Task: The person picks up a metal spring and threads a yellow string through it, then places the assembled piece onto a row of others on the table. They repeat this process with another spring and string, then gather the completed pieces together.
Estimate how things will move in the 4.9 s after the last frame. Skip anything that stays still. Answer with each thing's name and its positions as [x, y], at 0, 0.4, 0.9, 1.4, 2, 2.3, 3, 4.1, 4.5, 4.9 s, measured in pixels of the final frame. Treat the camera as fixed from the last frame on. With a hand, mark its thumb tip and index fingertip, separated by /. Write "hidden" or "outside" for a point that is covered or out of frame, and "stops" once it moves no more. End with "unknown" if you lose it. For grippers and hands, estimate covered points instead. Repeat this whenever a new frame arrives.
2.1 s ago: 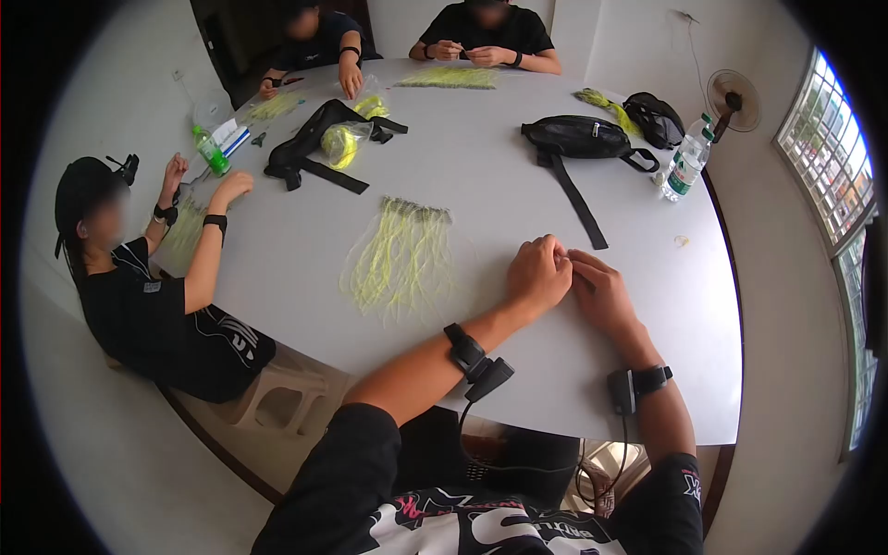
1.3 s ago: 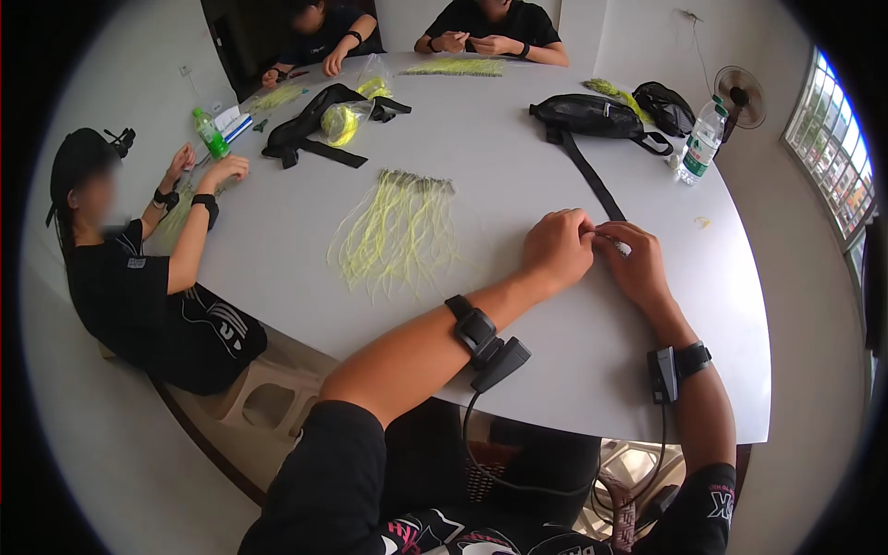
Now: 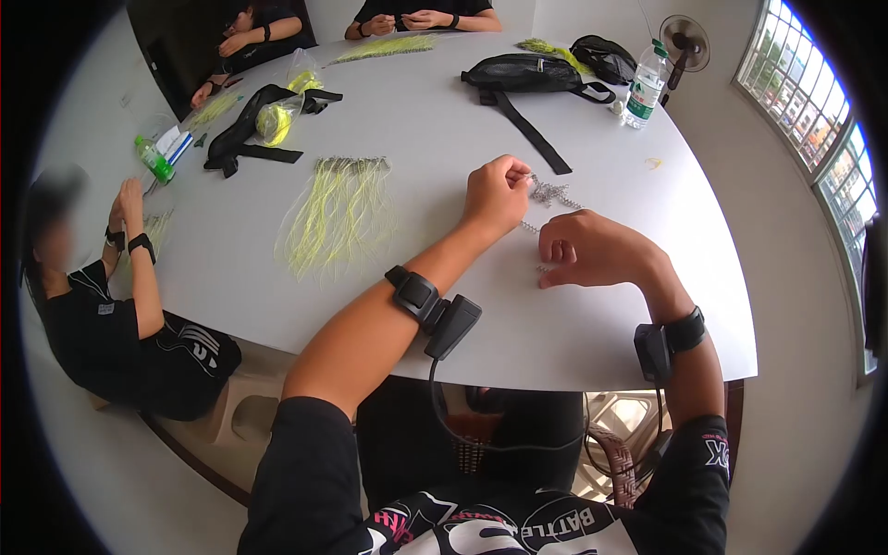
left hand: [529, 179]/[526, 174] [530, 179]/[528, 173] [537, 177]/[535, 166] [536, 173]/[532, 172] [534, 165]/[533, 187] [524, 158]/[523, 177] [519, 180]/[518, 174] [534, 180]/[531, 177] [537, 172]/[538, 173] [535, 168]/[535, 170]
right hand: [545, 276]/[554, 262] [543, 219]/[549, 215] [556, 186]/[561, 176] [558, 179]/[564, 173] [561, 177]/[567, 170] [569, 172]/[573, 169] [576, 184]/[576, 173] [559, 185]/[559, 169] [559, 182]/[557, 168] [564, 175]/[566, 162]

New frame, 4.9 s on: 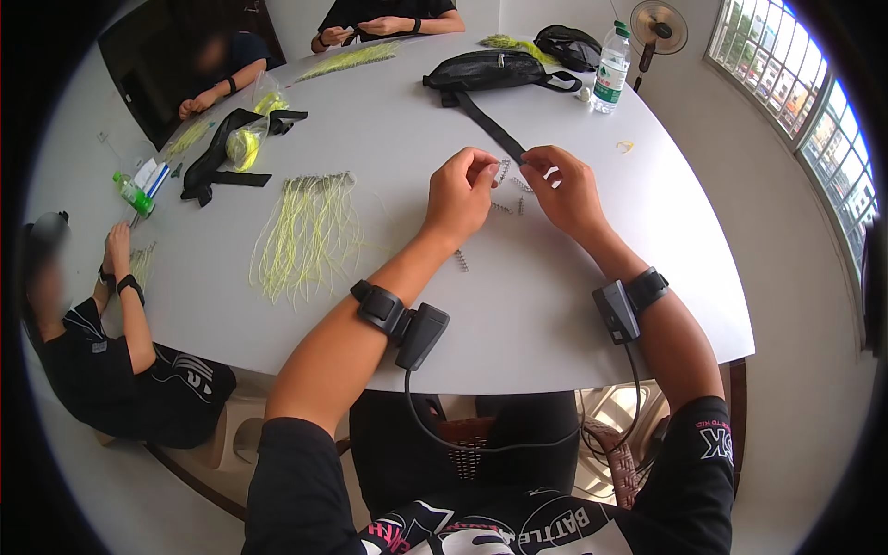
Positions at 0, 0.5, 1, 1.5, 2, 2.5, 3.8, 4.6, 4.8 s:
left hand: [495, 166]/[496, 168] [502, 168]/[502, 165] [508, 179]/[504, 173] [500, 170]/[497, 167] [497, 156]/[486, 184] [498, 181]/[492, 177] [496, 193]/[493, 193] [488, 190]/[490, 184] [492, 190]/[490, 183]
right hand: [526, 169]/[527, 156] [520, 178]/[520, 163] [520, 181]/[517, 165] [524, 173]/[525, 170] [523, 176]/[526, 168] [524, 171]/[525, 166] [570, 169]/[569, 169] [574, 173]/[574, 169] [569, 162]/[567, 149]

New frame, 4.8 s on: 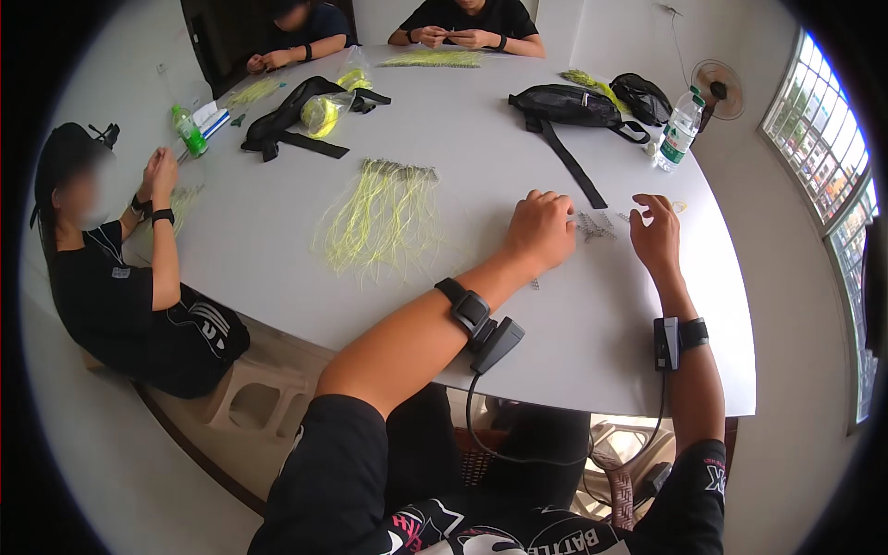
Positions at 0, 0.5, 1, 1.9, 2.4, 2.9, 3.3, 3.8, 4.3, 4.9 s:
bunch of small metal springs: [594, 226] [594, 226] [594, 226] [594, 226] [584, 225] [562, 213] [526, 174] [486, 136] [479, 131] [492, 130]
single metal spring: [536, 284] hidden hidden [505, 281] hidden hidden hidden hidden hidden hidden
left hand: [569, 221]/[568, 214] [547, 209]/[543, 187] [400, 175]/[400, 168] [494, 261]/[495, 257] [548, 236]/[544, 200] [556, 220]/[554, 209] [512, 186]/[508, 179] [400, 168]/[401, 167] [397, 176]/[405, 164] [396, 178]/[404, 166]
right hand: [637, 212]/[636, 199] [475, 147]/[469, 140] [449, 170]/[434, 163] [547, 279]/[540, 262] [598, 214]/[615, 192] [556, 238]/[572, 197] [512, 203]/[516, 179] [484, 155]/[484, 138] [474, 139]/[481, 120] [446, 175]/[437, 160]

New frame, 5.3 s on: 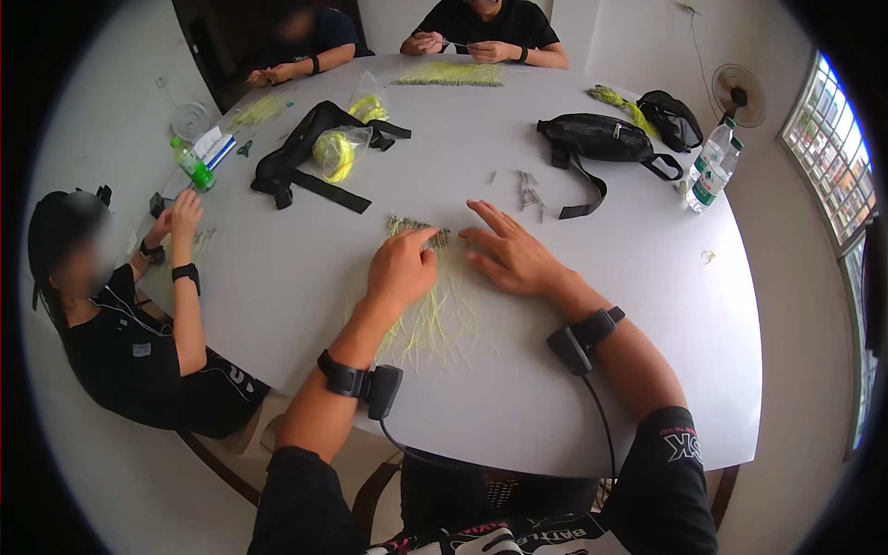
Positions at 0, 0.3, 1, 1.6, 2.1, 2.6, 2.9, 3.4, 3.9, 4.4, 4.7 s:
left hand: [425, 249]/[432, 228] [425, 248]/[428, 227] [422, 249]/[427, 229] [420, 248]/[427, 229] [411, 242]/[420, 235] [406, 239]/[415, 230] [405, 239]/[414, 229] [402, 241]/[409, 231] [398, 239]/[405, 225] stops

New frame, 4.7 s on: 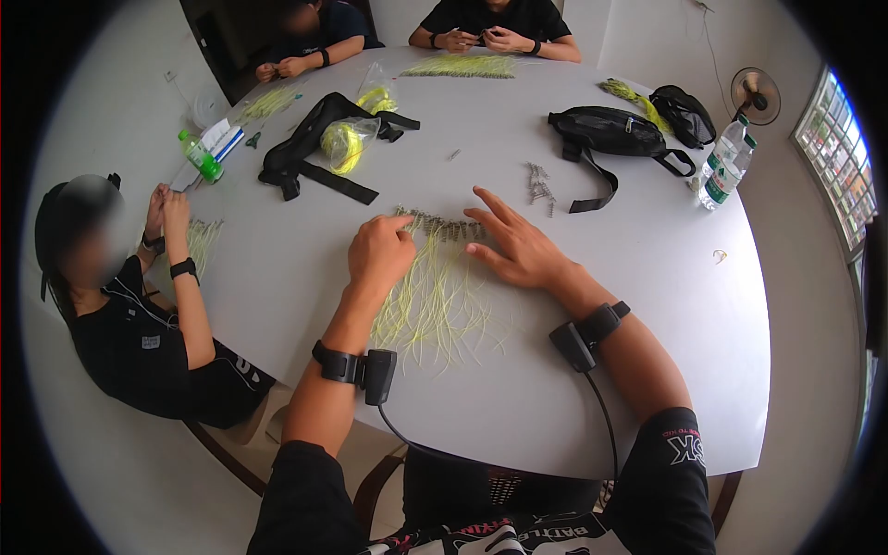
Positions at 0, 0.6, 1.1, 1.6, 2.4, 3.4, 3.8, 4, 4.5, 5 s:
left hand: [401, 233]/[408, 219] [383, 227]/[389, 213] [378, 227]/[382, 205] [387, 233]/[396, 219] [395, 223]/[404, 216] [608, 293]/[612, 292] [613, 295]/[611, 295] [613, 295]/[617, 292] [627, 301]/[619, 299] [634, 300]/[617, 307]

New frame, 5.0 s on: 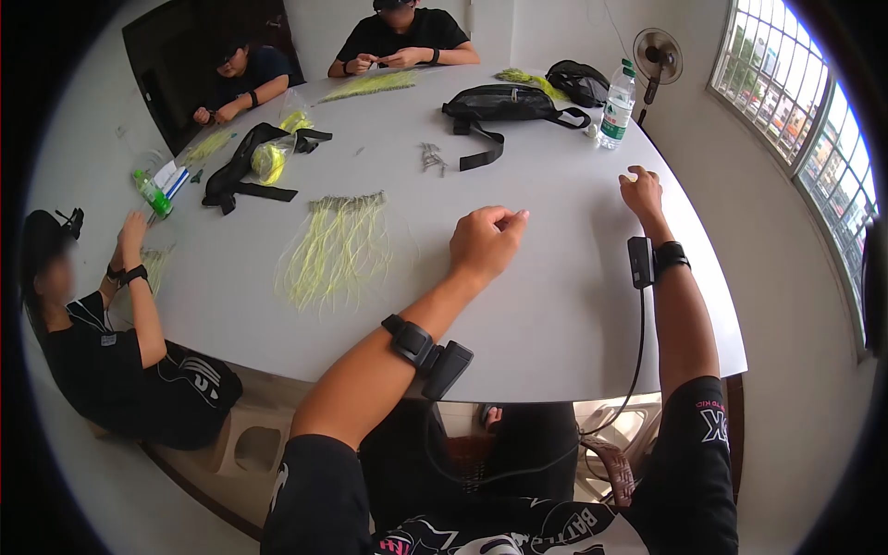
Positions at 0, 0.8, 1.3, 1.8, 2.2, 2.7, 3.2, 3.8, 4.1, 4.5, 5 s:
yellow rubber band: [631, 176] [546, 220] [546, 222] [541, 220] [548, 217] [537, 225] [538, 229] [543, 224] [537, 218] [541, 225] [543, 227]
left hand: [523, 214]/[514, 230] [514, 200]/[533, 200] [534, 220]/[545, 228] [532, 214]/[538, 224] [529, 216]/[534, 228] [534, 218]/[539, 231] [532, 223]/[535, 234] [532, 223]/[536, 234] [532, 224]/[534, 238] [533, 227]/[533, 239] [541, 219]/[535, 222]
right hand: [622, 176]/[630, 168] [562, 199]/[557, 195] [564, 202]/[557, 197] [559, 205]/[552, 200] [568, 195]/[565, 193] [546, 214]/[535, 217] [545, 223]/[539, 227] [547, 223]/[543, 232] [544, 220]/[537, 225] [550, 222]/[546, 233] [551, 217]/[546, 216]

